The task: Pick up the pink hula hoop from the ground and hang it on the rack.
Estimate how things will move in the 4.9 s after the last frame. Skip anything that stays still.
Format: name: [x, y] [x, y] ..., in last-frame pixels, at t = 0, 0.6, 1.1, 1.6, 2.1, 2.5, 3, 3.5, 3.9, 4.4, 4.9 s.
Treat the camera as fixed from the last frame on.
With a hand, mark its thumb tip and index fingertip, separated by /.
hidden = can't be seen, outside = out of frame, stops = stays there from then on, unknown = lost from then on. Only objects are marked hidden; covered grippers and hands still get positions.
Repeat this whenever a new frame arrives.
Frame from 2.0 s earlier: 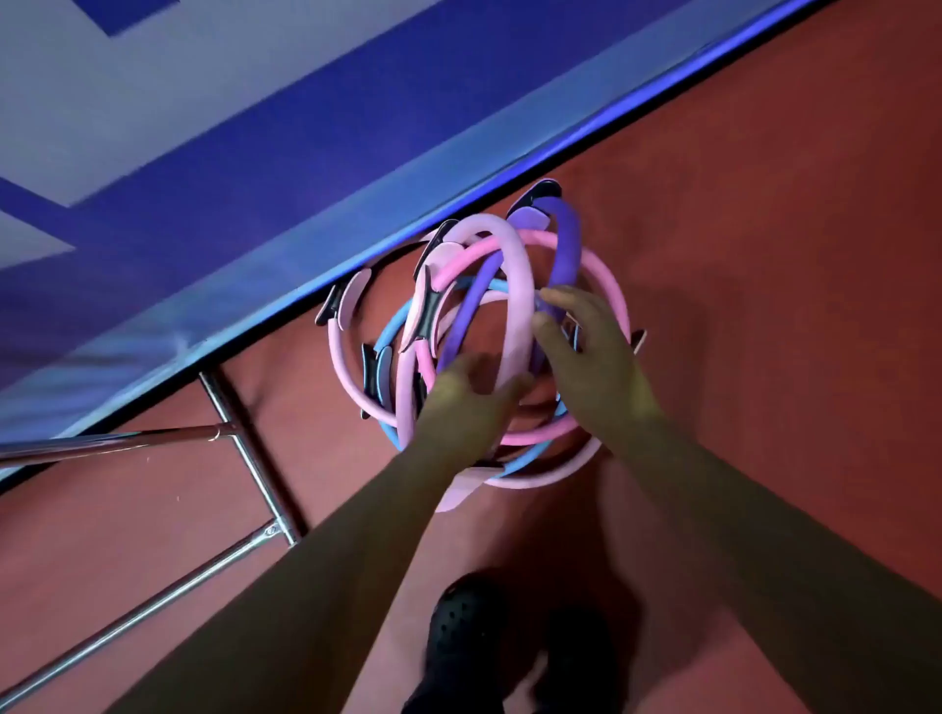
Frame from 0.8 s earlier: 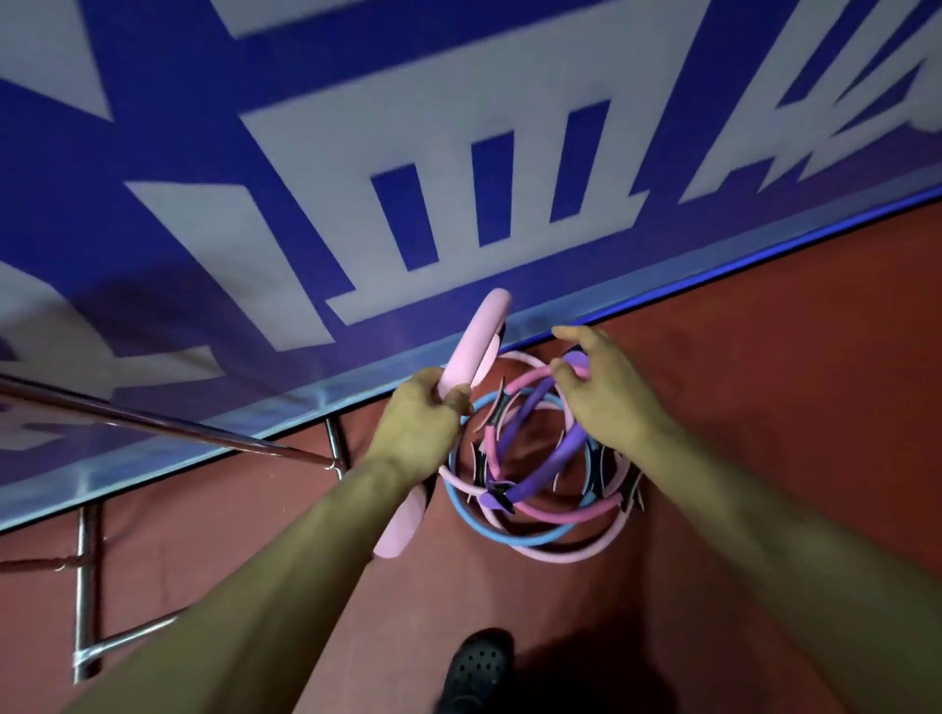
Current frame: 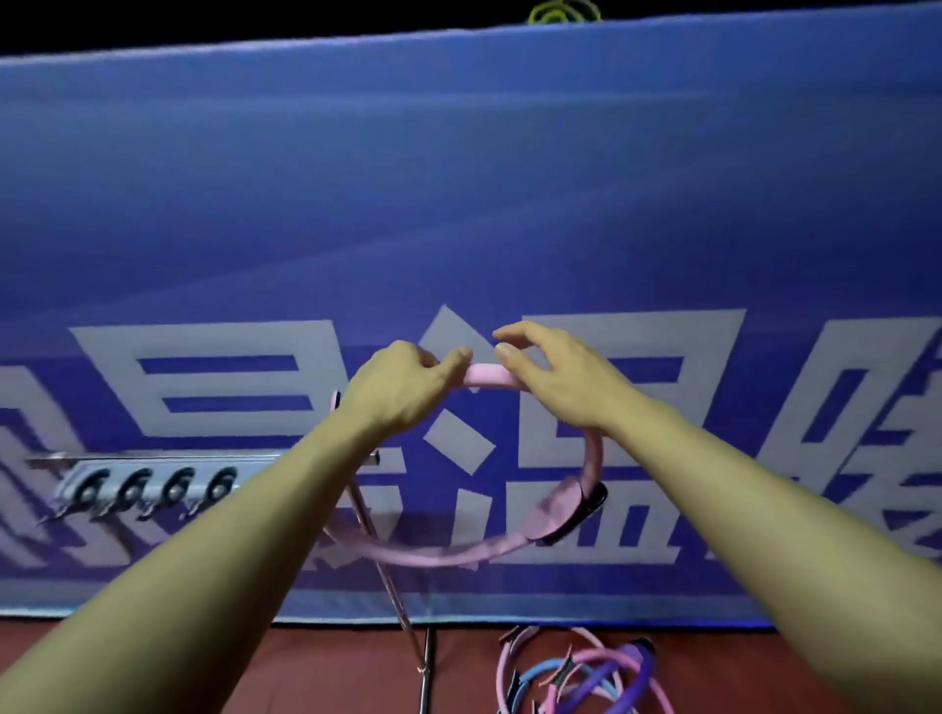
light pink hoop with grip pads: [464, 464] outside hidden hidden outside outside outside outside outside outside outside
left hand: [466, 345]/[439, 396] outside unknown
right hand: [500, 346]/[495, 333] [179, 199]/[276, 254] unknown

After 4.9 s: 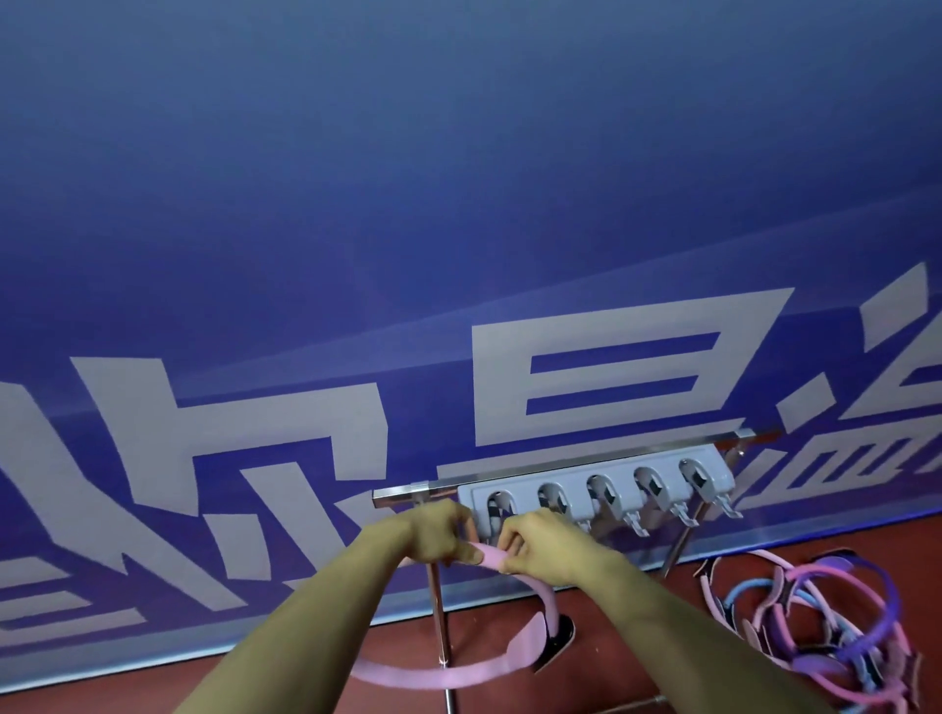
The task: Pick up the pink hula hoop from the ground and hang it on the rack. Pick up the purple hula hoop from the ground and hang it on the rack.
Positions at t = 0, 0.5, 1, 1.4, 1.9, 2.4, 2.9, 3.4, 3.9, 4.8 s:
light pink hoop with grip pads: [453, 611] [458, 579] [458, 586] [444, 590] [444, 590] hidden hidden hidden hidden hidden
left hand: [476, 557]/[470, 548] [465, 552]/[457, 541] [465, 536]/[457, 538] [505, 443]/[506, 439] [701, 492]/[708, 481] outside outside outside outside outside
right hand: [508, 571]/[503, 555] [490, 548]/[493, 532] [500, 534]/[501, 542] [528, 463]/[528, 445] [732, 510]/[739, 486] outside outside outside outside outside

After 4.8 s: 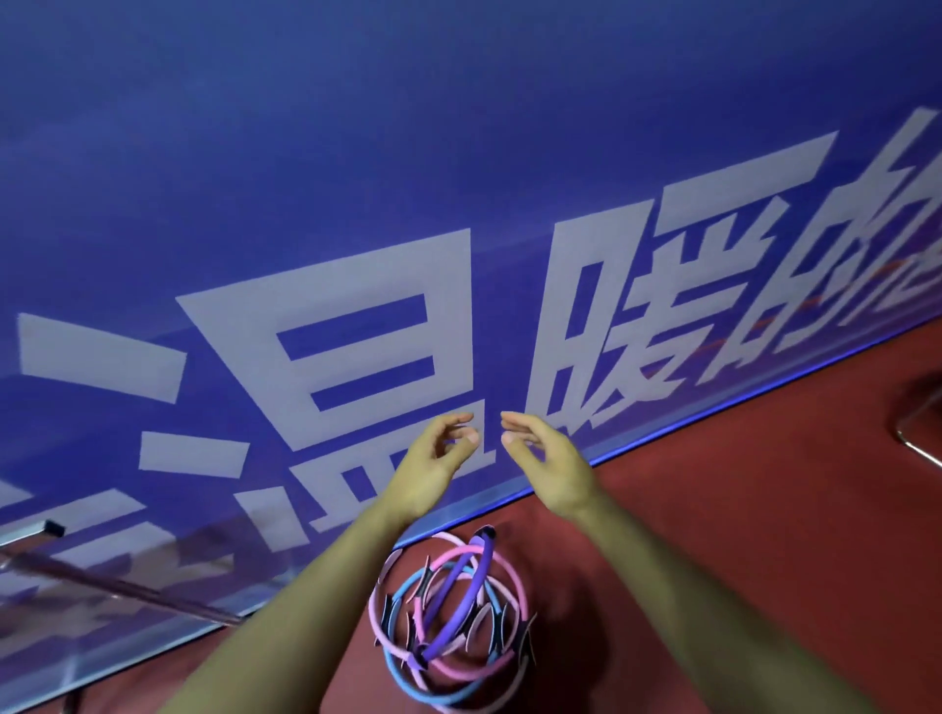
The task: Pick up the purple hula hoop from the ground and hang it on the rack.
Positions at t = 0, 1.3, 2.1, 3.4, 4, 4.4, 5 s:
purple hoop with grip pads: [453, 596] [458, 597] [455, 603] [393, 572] [289, 528] [3, 652] hidden
left hand: [479, 437]/[477, 419] [485, 537]/[480, 535] [476, 565]/[477, 576] [407, 517]/[406, 534] [288, 470]/[251, 489] outside unknown
right hand: [503, 434]/[501, 418] [495, 534]/[493, 529] [517, 586]/[518, 577] [446, 502]/[445, 491] [284, 428]/[287, 421] outside unknown

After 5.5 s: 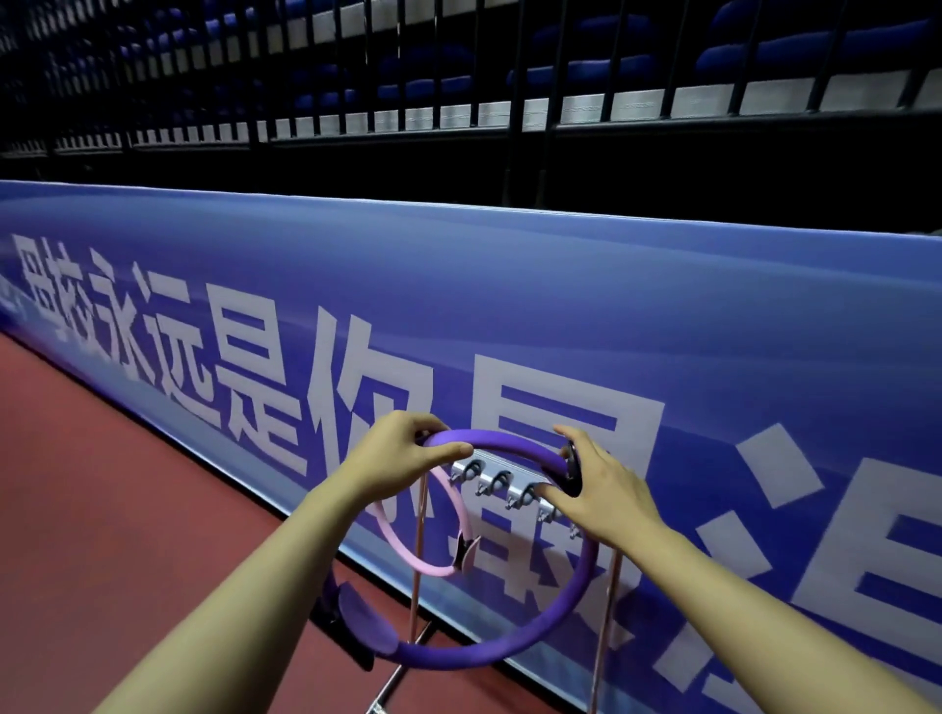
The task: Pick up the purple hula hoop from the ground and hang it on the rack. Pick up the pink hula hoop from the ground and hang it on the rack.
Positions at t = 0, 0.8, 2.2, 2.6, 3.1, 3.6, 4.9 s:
purple hoop with grip pads: [459, 548] [432, 491] [415, 495] [417, 495] [418, 493] [415, 489] hidden
left hand: [471, 444]/[454, 449] [435, 415]/[435, 411] [441, 466]/[441, 465] [446, 471]/[445, 467] [445, 476]/[449, 468] [449, 452]/[455, 454] outside
right hand: [535, 482]/[556, 421] [506, 460]/[525, 458] [455, 473]/[460, 472] [460, 474]/[463, 473] [458, 478]/[464, 475] [463, 467]/[467, 468] outside

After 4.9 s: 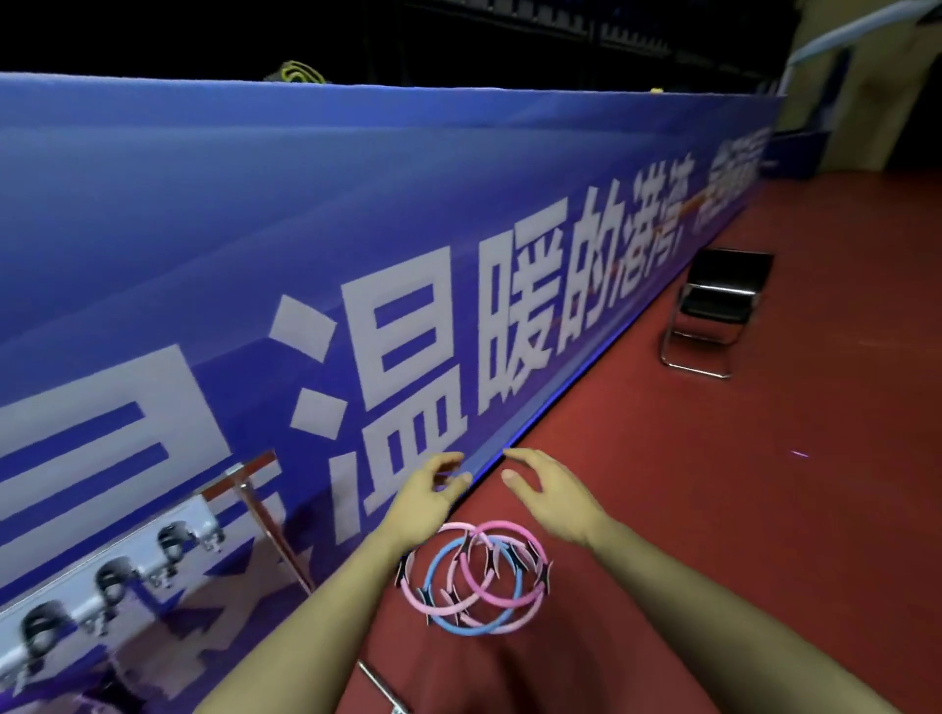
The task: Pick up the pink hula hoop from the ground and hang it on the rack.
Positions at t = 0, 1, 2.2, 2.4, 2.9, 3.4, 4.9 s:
bright pink hoop with grip pads: [502, 564] [502, 564] [502, 564] [502, 564] [502, 564] [504, 564] [485, 377]
left hand: [469, 478]/[463, 462] [570, 361]/[564, 356] [503, 370]/[492, 372] [490, 392]/[481, 392] [470, 471]/[465, 468] [470, 510]/[465, 507] [457, 345]/[453, 351]
right hand: [505, 472]/[504, 454] [589, 364]/[585, 359] [512, 369]/[503, 370] [499, 390]/[492, 391] [488, 463]/[484, 464] [492, 515]/[490, 512] [462, 346]/[468, 347]

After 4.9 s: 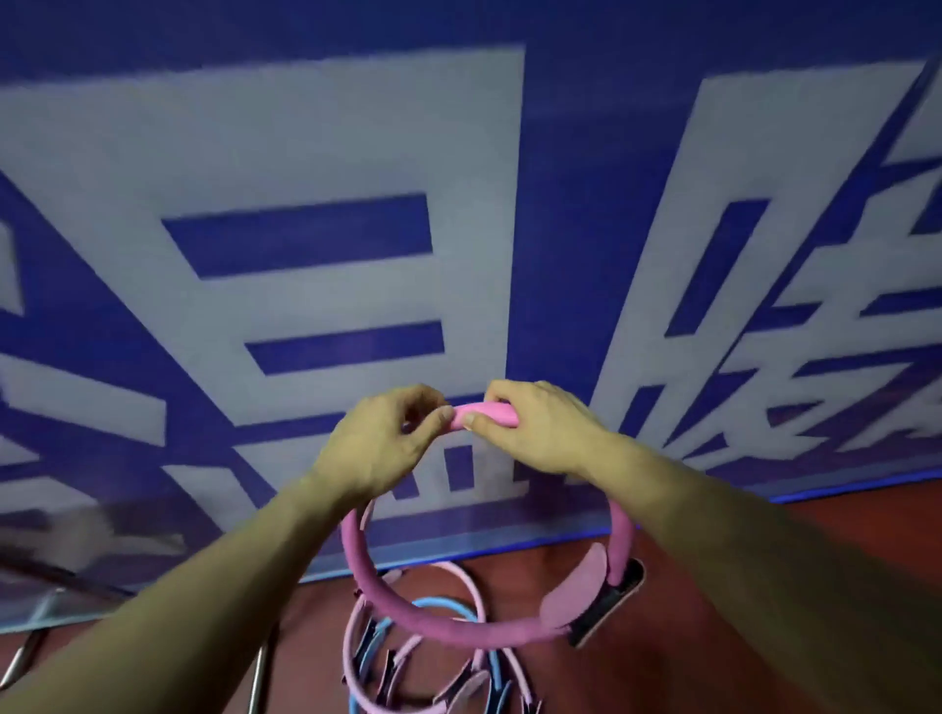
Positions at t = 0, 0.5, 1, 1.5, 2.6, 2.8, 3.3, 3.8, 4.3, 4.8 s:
bright pink hoop with grip pads: [486, 526] hidden hidden hidden hidden hidden hidden hidden hidden outside
right hand: [465, 419]/[497, 422] outside unknown

